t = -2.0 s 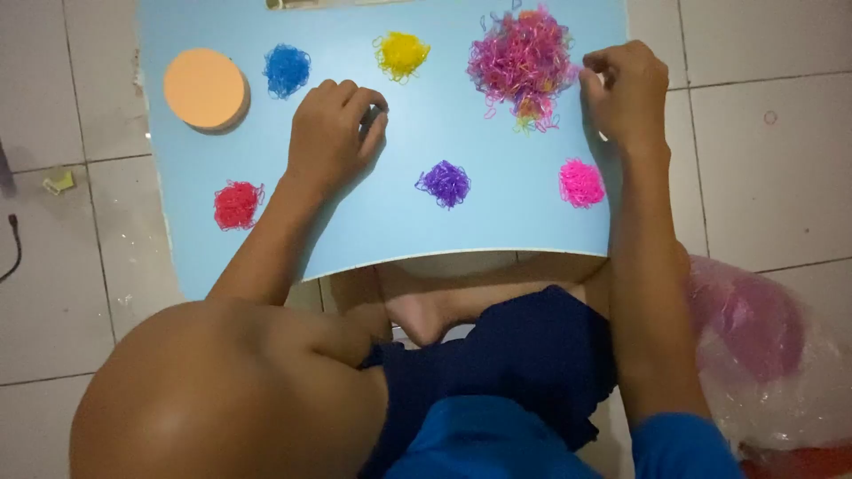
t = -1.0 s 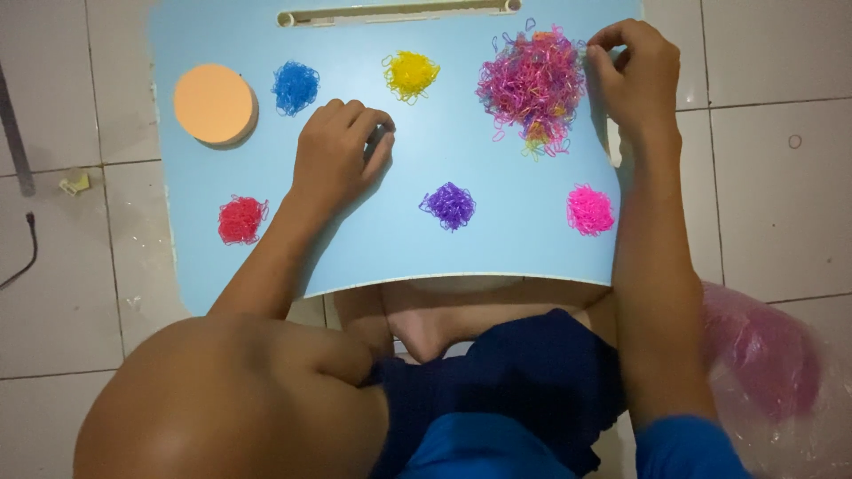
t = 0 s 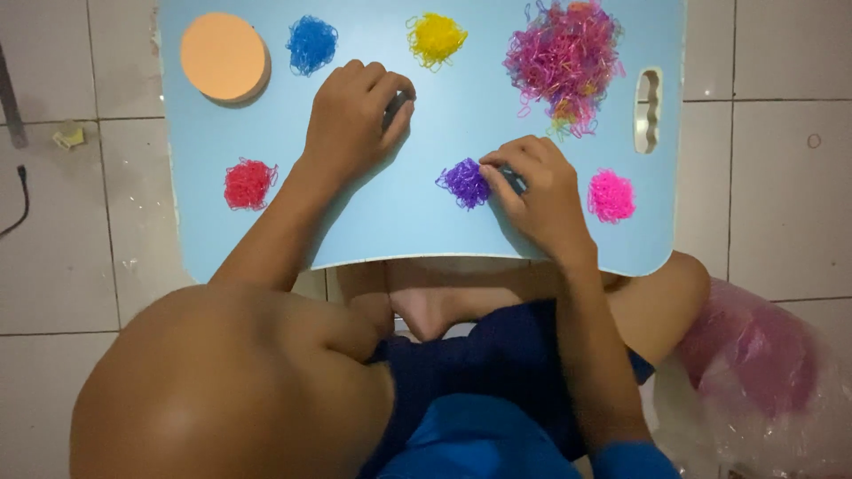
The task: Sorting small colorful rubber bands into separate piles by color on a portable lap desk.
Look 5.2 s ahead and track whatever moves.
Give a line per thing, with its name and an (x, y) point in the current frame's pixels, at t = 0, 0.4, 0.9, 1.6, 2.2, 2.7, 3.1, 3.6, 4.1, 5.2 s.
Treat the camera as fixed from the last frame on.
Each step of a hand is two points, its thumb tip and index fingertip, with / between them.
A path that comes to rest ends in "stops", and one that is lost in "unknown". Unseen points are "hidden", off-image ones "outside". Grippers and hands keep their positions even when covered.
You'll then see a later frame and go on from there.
small red rubber band: hidden hidden hidden hidden (559, 153) (508, 146) (446, 130) (405, 109) (255, 152) hidden
left hand: (407, 103)/(405, 96) (409, 101)/(407, 91) (407, 102)/(405, 95) (409, 103)/(407, 97) (407, 102)/(406, 97) (416, 104)/(415, 100) (436, 130)/(435, 117) (393, 95)/(395, 99) (249, 166)/(249, 148) (292, 198)/(256, 139)
right hand: (485, 173)/(487, 164) (420, 196)/(439, 147) (425, 181)/(439, 140) (531, 155)/(537, 136) (564, 163)/(566, 151) (511, 151)/(520, 142) (456, 131)/(457, 125) (479, 106)/(478, 92) (482, 99)/(481, 90) (480, 99)/(481, 94)

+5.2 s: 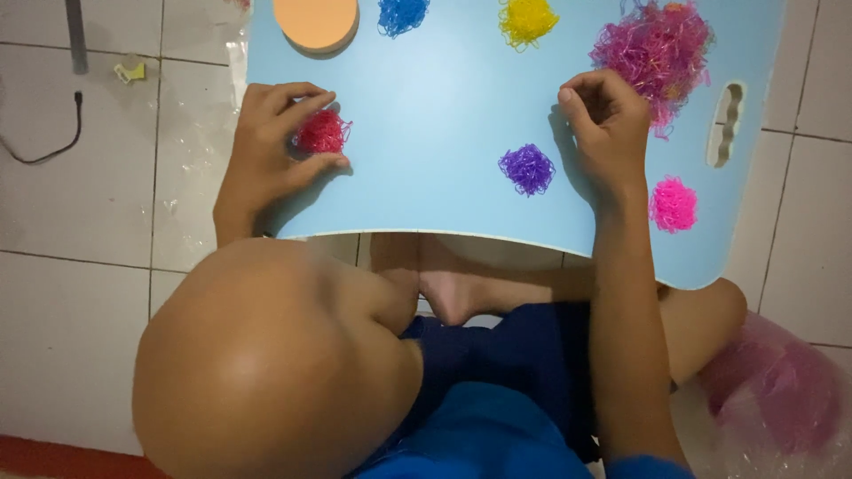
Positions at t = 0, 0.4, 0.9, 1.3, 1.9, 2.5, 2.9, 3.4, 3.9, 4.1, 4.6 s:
left hand: (355, 165)/(333, 100) (493, 118)/(500, 91) (517, 99)/(522, 88) (514, 103)/(520, 90) (512, 107)/(520, 92) (511, 112)/(519, 98) (513, 106)/(521, 90) (513, 107)/(518, 94) (515, 105)/(519, 92) (514, 106)/(520, 92) (519, 104)/(530, 87)
right hand: (560, 95)/(563, 90) (555, 116)/(560, 122) (661, 111)/(664, 103) (605, 127)/(616, 111) (698, 117)/(700, 99) outside (680, 101)/(706, 62) (675, 94)/(679, 82) (634, 120)/(645, 108) (635, 117)/(641, 114) (605, 116)/(609, 100)

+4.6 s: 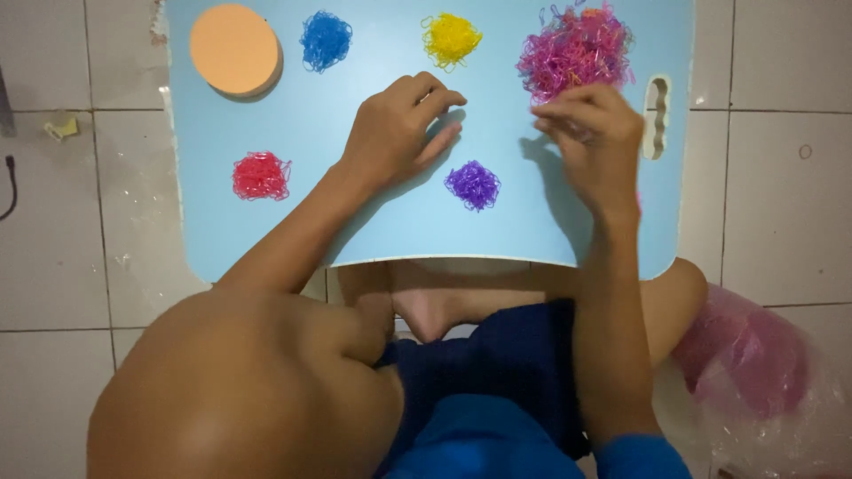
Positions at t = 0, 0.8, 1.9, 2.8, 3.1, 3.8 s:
left hand: (451, 119)/(458, 101) (461, 128)/(457, 125) (445, 125)/(445, 110) stops
right hand: (537, 121)/(537, 106) (467, 134)/(473, 118) (573, 107)/(568, 92) (563, 109)/(564, 102) (562, 107)/(560, 106) (560, 110)/(558, 106)

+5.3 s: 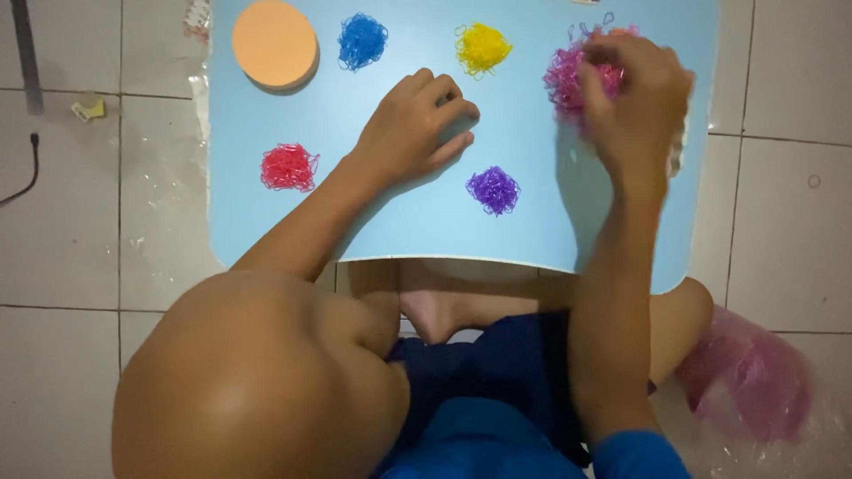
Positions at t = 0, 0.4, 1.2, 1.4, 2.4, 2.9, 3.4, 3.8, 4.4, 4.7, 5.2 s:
right hand: (587, 66)/(585, 49) (604, 172)/(611, 155) (561, 151)/(564, 150) (571, 169)/(575, 164) (635, 151)/(638, 141) (640, 113)/(644, 102) (636, 89)/(644, 85) (579, 141)/(582, 119) (584, 135)/(588, 115) (566, 128)/(578, 118) (578, 122)/(586, 119)

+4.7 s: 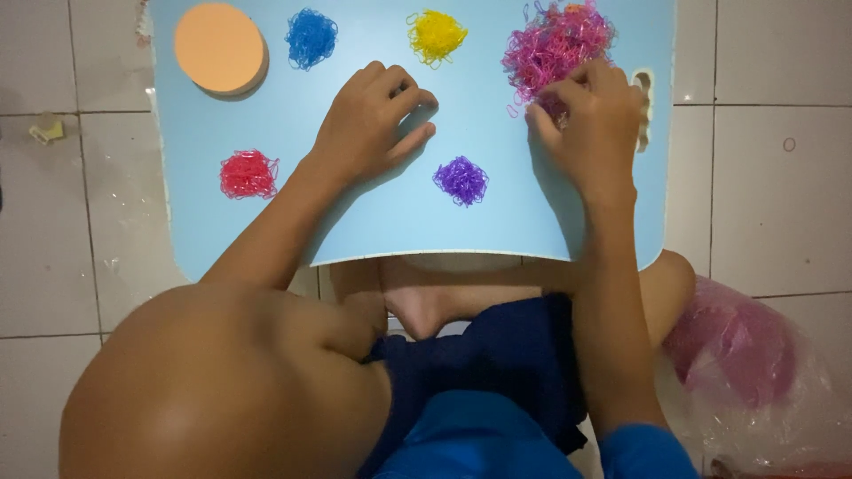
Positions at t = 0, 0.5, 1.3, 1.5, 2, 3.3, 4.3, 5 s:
right hand: (532, 108)/(544, 97) (544, 102)/(552, 97) (543, 113)/(548, 106) (541, 116)/(545, 109) (534, 125)/(536, 117) (442, 175)/(442, 163) (531, 101)/(534, 98) (538, 104)/(537, 95)

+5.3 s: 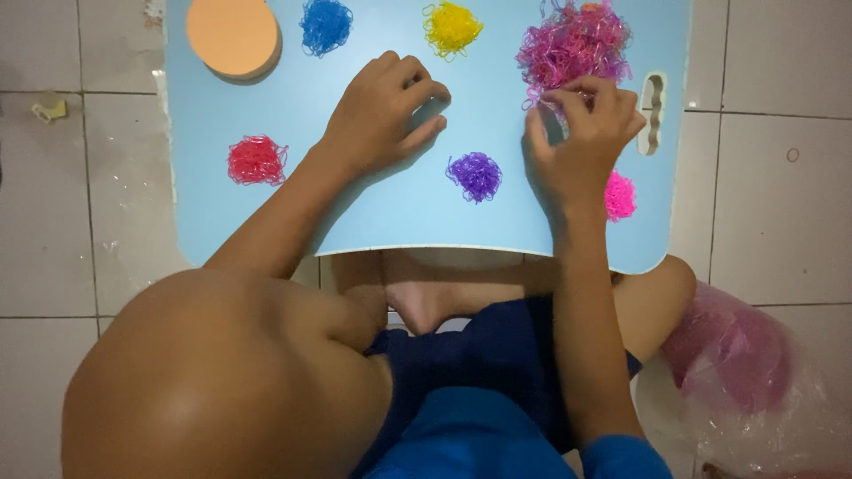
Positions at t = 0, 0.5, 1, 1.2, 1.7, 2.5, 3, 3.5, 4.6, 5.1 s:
small red rubber band: (527, 104) (489, 111) (489, 111) (460, 120) (305, 116) hidden hidden hidden hidden hidden
left hand: (441, 116)/(441, 99) (442, 115)/(440, 96) (444, 109)/(478, 90) (448, 111)/(458, 108) (316, 108)/(303, 100) (293, 166)/(269, 128) (394, 150)/(394, 124) (478, 97)/(470, 96) (485, 101)/(493, 72) (472, 100)/(475, 94)
right hand: (530, 105)/(541, 96) (516, 112)/(516, 102) (501, 113)/(497, 104) (500, 114)/(498, 109) (500, 106)/(500, 105) (503, 106)/(505, 106) (595, 117)/(584, 91) (560, 110)/(564, 96) (531, 96)/(537, 91) (507, 106)/(510, 98)

